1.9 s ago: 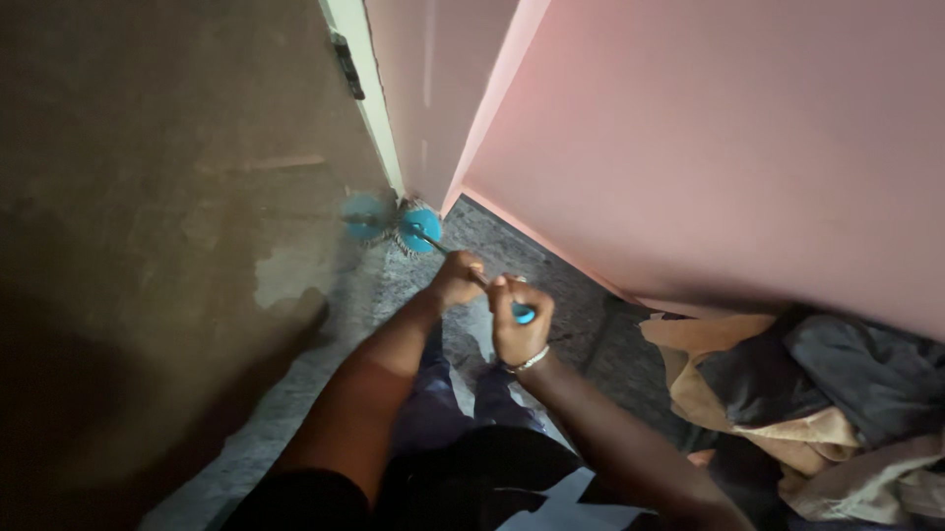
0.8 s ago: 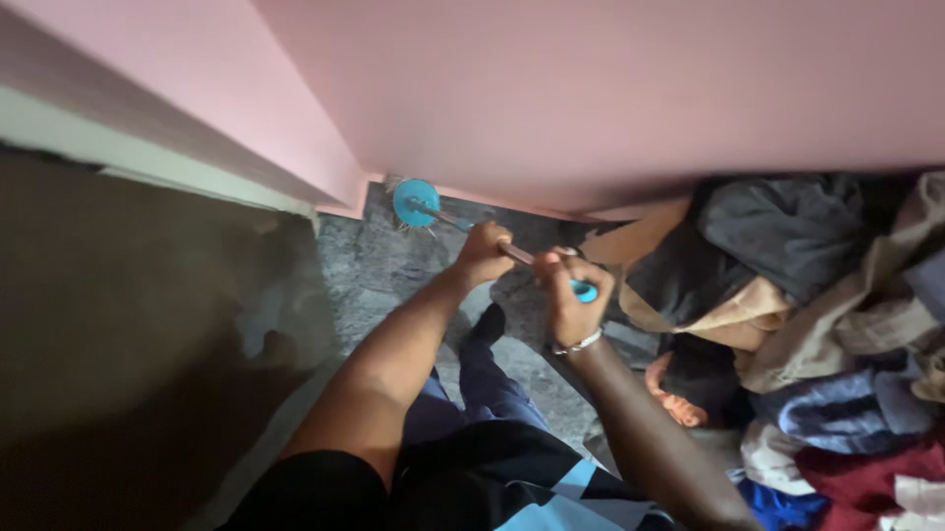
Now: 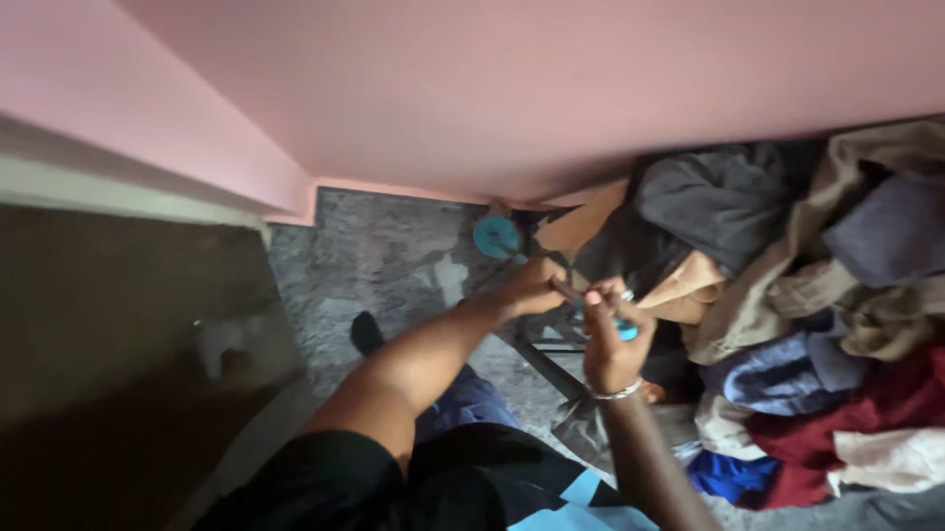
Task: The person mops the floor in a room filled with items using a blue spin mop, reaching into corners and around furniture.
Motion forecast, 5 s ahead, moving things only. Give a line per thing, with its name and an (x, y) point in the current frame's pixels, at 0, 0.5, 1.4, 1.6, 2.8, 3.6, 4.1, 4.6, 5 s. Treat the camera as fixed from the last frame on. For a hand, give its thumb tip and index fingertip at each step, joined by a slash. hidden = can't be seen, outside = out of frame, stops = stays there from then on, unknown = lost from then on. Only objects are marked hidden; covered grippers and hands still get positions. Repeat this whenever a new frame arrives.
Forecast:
blue spin mop: (524, 261) (396, 304) (302, 334) (287, 321) (405, 340) (443, 300) (520, 309) (409, 308) (510, 324)
left hand: (571, 287)/(562, 288) (458, 291)/(445, 287) (366, 315)/(358, 327) (353, 319)/(342, 330) (455, 370)/(443, 371) (465, 325)/(453, 326) (537, 357)/(530, 354) (425, 339)/(411, 346) (520, 358)/(515, 360)
right hand: (593, 296)/(592, 315) (431, 315)/(441, 319) (334, 396)/(360, 402) (326, 413)/(352, 415) (450, 441)/(465, 453) (499, 414)/(515, 427) (539, 422)/(551, 437) (436, 438)/(450, 440) (547, 439)/(557, 456)

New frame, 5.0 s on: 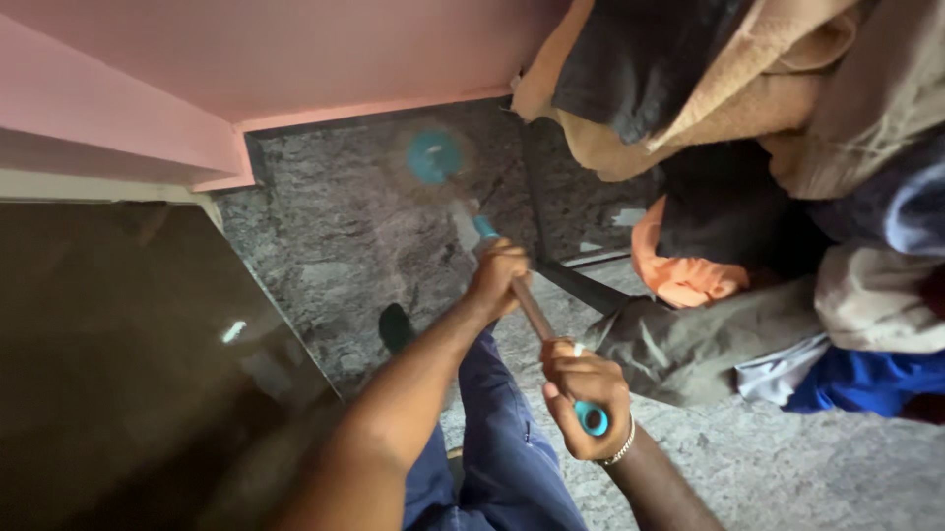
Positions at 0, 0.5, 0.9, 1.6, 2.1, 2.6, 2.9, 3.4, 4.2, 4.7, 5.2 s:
blue spin mop: (484, 229) (536, 312) (427, 308) (267, 304) (466, 230) (466, 242) (319, 253) (471, 301) (343, 460) (505, 486) (642, 450)
brown door with floral back: (125, 361) (125, 361) (125, 361) (125, 361) (125, 361) (125, 361) (125, 361) (125, 361) (125, 361) (125, 361) outside
left hand: (525, 276)/(516, 280) (572, 377)/(565, 373) (478, 361)/(459, 363) (342, 317)/(326, 333) (514, 267)/(508, 271) (518, 283)/(508, 281) (383, 269)/(366, 278) (514, 330)/(505, 334) (416, 459)/(400, 431) outside outside
right hand: (552, 384)/(572, 407) (582, 491)/(589, 517) (422, 507)/(464, 522) (326, 452)/(355, 448) (557, 355)/(570, 380) (494, 400)/(522, 413) (353, 397)/(393, 400) (569, 450)/(584, 470) outside (545, 507)/(582, 509) (651, 425)/(693, 428)

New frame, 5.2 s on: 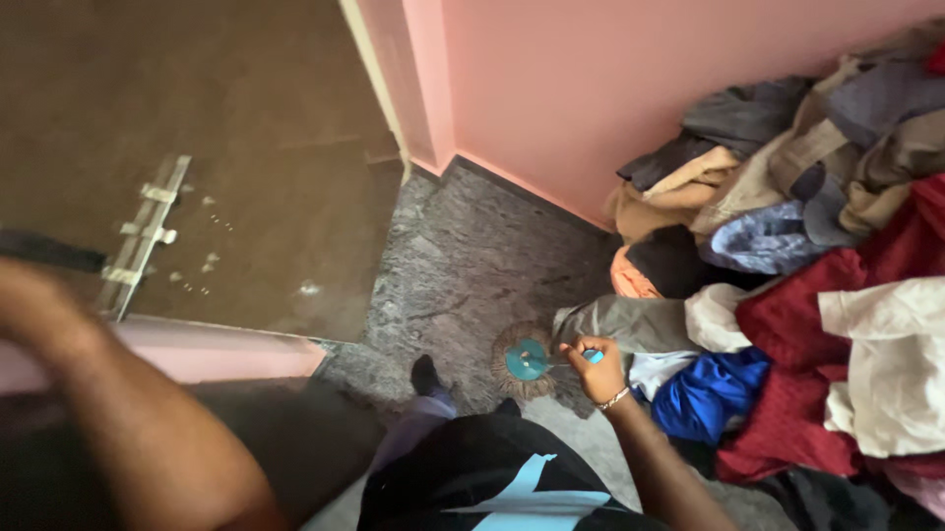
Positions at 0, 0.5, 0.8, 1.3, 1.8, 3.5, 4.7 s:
blue spin mop: (549, 361) (547, 356) (549, 357) (530, 341) (525, 319) (501, 344) (518, 473)
brown door with floral back: (207, 155) (209, 152) (262, 127) (558, 122) (527, 85) hidden (449, 366)
left hand: (17, 258)/outside (35, 308)/(64, 279) (326, 232)/(315, 214) (585, 162)/(586, 178) (684, 83)/(680, 87) unknown
right hand: (564, 348)/(587, 366) (544, 334)/(567, 351) (546, 342)/(566, 361) (564, 327)/(567, 347) (557, 329)/(548, 350) (496, 392)/(488, 385) (510, 447)/(502, 445)

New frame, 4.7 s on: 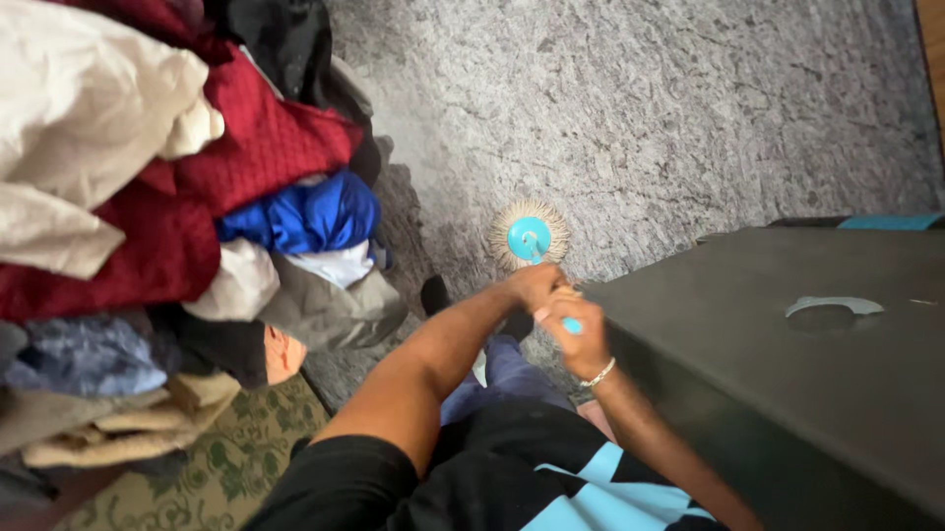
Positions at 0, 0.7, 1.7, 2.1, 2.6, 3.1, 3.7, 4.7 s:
blue spin mop: (537, 261) (516, 220) (566, 105) (627, 163) (659, 231) (607, 173) (638, 246) (581, 241)
left hand: (562, 312)/(557, 300) (513, 226)/(507, 259) (499, 22)/(479, 3) (576, 74)/(561, 66) (608, 157)/(599, 144) (567, 90)/(557, 70) (579, 180)/(566, 168) (540, 166)/(534, 154)
right hand: (541, 315)/(545, 320) (484, 267)/(511, 277) (598, 223)/(596, 238) (538, 171)/(537, 183) (459, 190)/(448, 200) (474, 215)/(466, 228) (492, 230)/(484, 244) (488, 195)/(479, 209)

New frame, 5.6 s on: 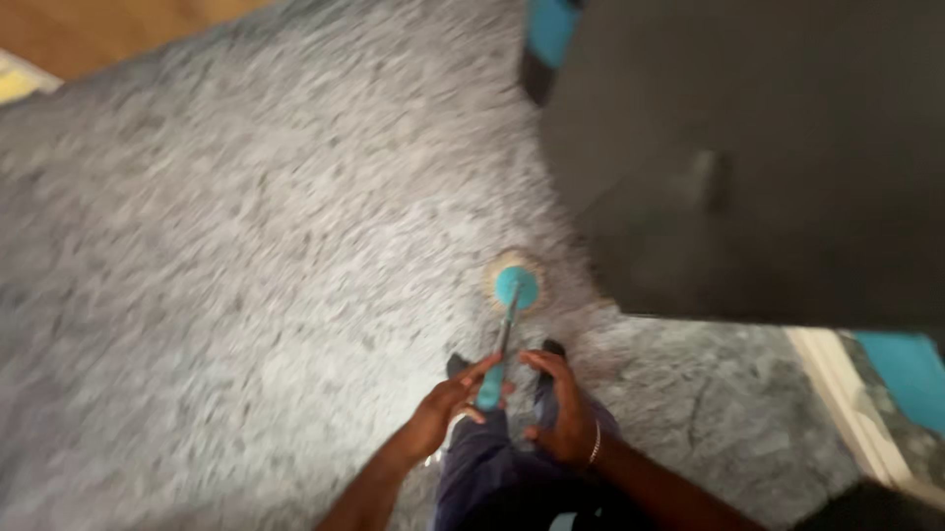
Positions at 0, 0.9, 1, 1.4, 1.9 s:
blue spin mop: (505, 330) (692, 389) (681, 406) (693, 415) (870, 348)
left hand: (473, 385)/(496, 362) (674, 402)/(671, 387) (662, 417)/(656, 403) (682, 428)/(673, 412) (857, 374)/(848, 364)
right hand: (529, 423)/(541, 358) (710, 418)/(708, 437) (714, 462)/(718, 477) (768, 515)/(781, 509) outside

